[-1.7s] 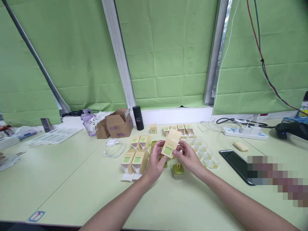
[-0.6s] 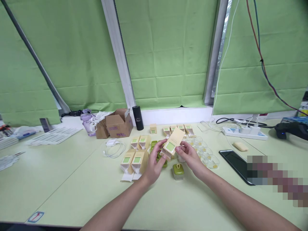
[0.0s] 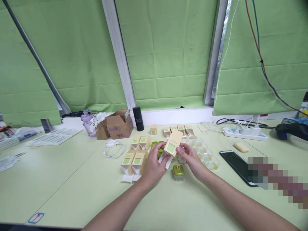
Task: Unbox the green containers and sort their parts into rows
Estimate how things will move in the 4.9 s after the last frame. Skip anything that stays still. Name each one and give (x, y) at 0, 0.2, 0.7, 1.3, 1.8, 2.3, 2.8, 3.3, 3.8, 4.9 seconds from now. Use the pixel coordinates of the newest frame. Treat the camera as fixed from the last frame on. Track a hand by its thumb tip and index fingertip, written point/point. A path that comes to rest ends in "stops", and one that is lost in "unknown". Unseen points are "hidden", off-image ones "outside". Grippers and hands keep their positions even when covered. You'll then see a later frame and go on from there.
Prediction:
tan carton with green label: (173, 142) (174, 142) (173, 143) (171, 143) (171, 147) (171, 147) (172, 145) (177, 155) (169, 144) hidden
left hand: (168, 155)/(166, 144) (167, 154)/(167, 143) (166, 151)/(167, 144) (169, 150)/(165, 144) (166, 150)/(163, 146) (166, 152)/(162, 145) (165, 150)/(163, 143) (160, 154)/(168, 156) (158, 146)/(161, 147) unknown
right hand: (176, 147)/(175, 146) (176, 147)/(175, 146) (176, 146)/(175, 146) (174, 145)/(175, 142) (173, 148)/(170, 146) (173, 149)/(169, 147) (173, 148)/(171, 146) (178, 153)/(180, 138) (179, 152)/(181, 139) (177, 153)/(175, 147)

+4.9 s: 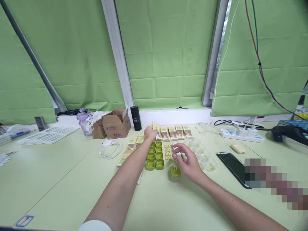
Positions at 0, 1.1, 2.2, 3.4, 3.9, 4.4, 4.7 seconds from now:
green container lid: (175, 171) (176, 171) (172, 146) (169, 148) (169, 147) (171, 147) (172, 149)
clear plastic container base: (175, 178) (176, 178) (174, 152) (171, 153) (170, 152) (171, 152) (174, 153)
small yellow loop handle: (175, 169) (176, 168) (170, 140) hidden hidden hidden hidden
right hand: (174, 154)/(172, 148) (180, 147)/(179, 148) (175, 152)/(177, 144) (174, 153)/(173, 147) (177, 152)/(173, 149) (177, 151)/(172, 149) (179, 149)/(172, 151)

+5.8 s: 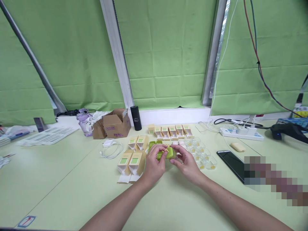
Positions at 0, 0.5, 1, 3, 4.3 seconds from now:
green container lid: (169, 153) (169, 152) (156, 143) (160, 145) (168, 150)
clear plastic container base: (174, 154) (174, 153) (178, 154) (218, 174) (218, 174)
small yellow loop handle: (166, 151) (165, 151) (152, 141) hidden (164, 154)
left hand: (166, 151)/(166, 154) (165, 150)/(165, 153) (154, 140)/(151, 142) (159, 147)/(159, 147) (163, 145)/(160, 146)
right hand: (170, 160)/(169, 147) (170, 159)/(169, 148) (175, 153)/(175, 151) (176, 151)/(167, 142) (173, 147)/(168, 150)

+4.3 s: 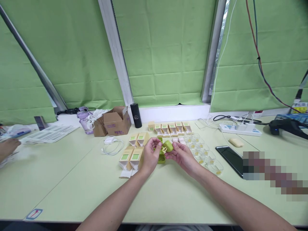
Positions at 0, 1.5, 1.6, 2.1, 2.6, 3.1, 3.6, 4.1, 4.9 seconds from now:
green container lid: (168, 146) (168, 146) (169, 147) (169, 145) (167, 145) (167, 146) (165, 144) (160, 139) (161, 139)
white cylindrical insert: hidden (171, 151) (172, 152) (172, 148) (170, 147) (172, 145) (180, 137) (178, 138) (183, 145)
left hand: (163, 141)/(160, 142) (165, 152)/(166, 142) (166, 154)/(167, 143) (167, 151)/(168, 140) (166, 147)/(169, 141) (170, 147)/(169, 142) (165, 143)/(164, 139) (159, 139)/(158, 134) (160, 140)/(158, 134)
right hand: (173, 143)/(168, 146) (175, 152)/(171, 147) (176, 153)/(171, 150) (173, 151)/(167, 145) (169, 150)/(166, 142) (170, 146)/(169, 143) (182, 135)/(177, 139) (180, 136)/(178, 137) (182, 149)/(179, 139)

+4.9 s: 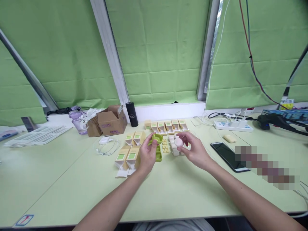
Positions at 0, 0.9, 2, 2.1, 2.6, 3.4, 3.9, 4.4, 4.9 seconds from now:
green container lid: (157, 138) (158, 138) (166, 141) (165, 142) (166, 145) (169, 146) (169, 147) stops
white cylindrical insert: (179, 142) (184, 157) (175, 151) stops
left hand: (157, 139)/(154, 133) (157, 140)/(156, 134) (167, 145)/(162, 138) (166, 145)/(161, 140) (165, 146)/(165, 148) (164, 148)/(164, 142) (164, 148)/(165, 146) (163, 148)/(164, 149) (163, 149)/(163, 150)
right hand: (179, 147)/(176, 137) (191, 160)/(184, 157) (166, 150)/(171, 138) (165, 149)/(169, 138) (167, 152)/(168, 141) (167, 152)/(168, 142) (167, 153)/(167, 142) (166, 153)/(165, 142) (166, 154)/(164, 143)

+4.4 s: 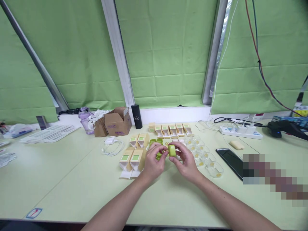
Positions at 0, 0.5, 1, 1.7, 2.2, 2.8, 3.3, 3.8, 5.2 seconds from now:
green container lid: (172, 151) (171, 152) (171, 149) (171, 149) (170, 149) (172, 152) (172, 151) (171, 150) (165, 143)
left hand: (167, 151)/(168, 152) (167, 152)/(167, 154) (168, 151)/(166, 143) (170, 154)/(171, 143) (170, 153)/(171, 144) (171, 156)/(174, 147) (170, 154)/(173, 146) (169, 153)/(172, 145) (164, 148)/(163, 139)
right hand: (170, 156)/(169, 145) (169, 157)/(168, 146) (171, 153)/(171, 139) (174, 154)/(169, 143) (177, 151)/(172, 149) (177, 150)/(172, 153) stops

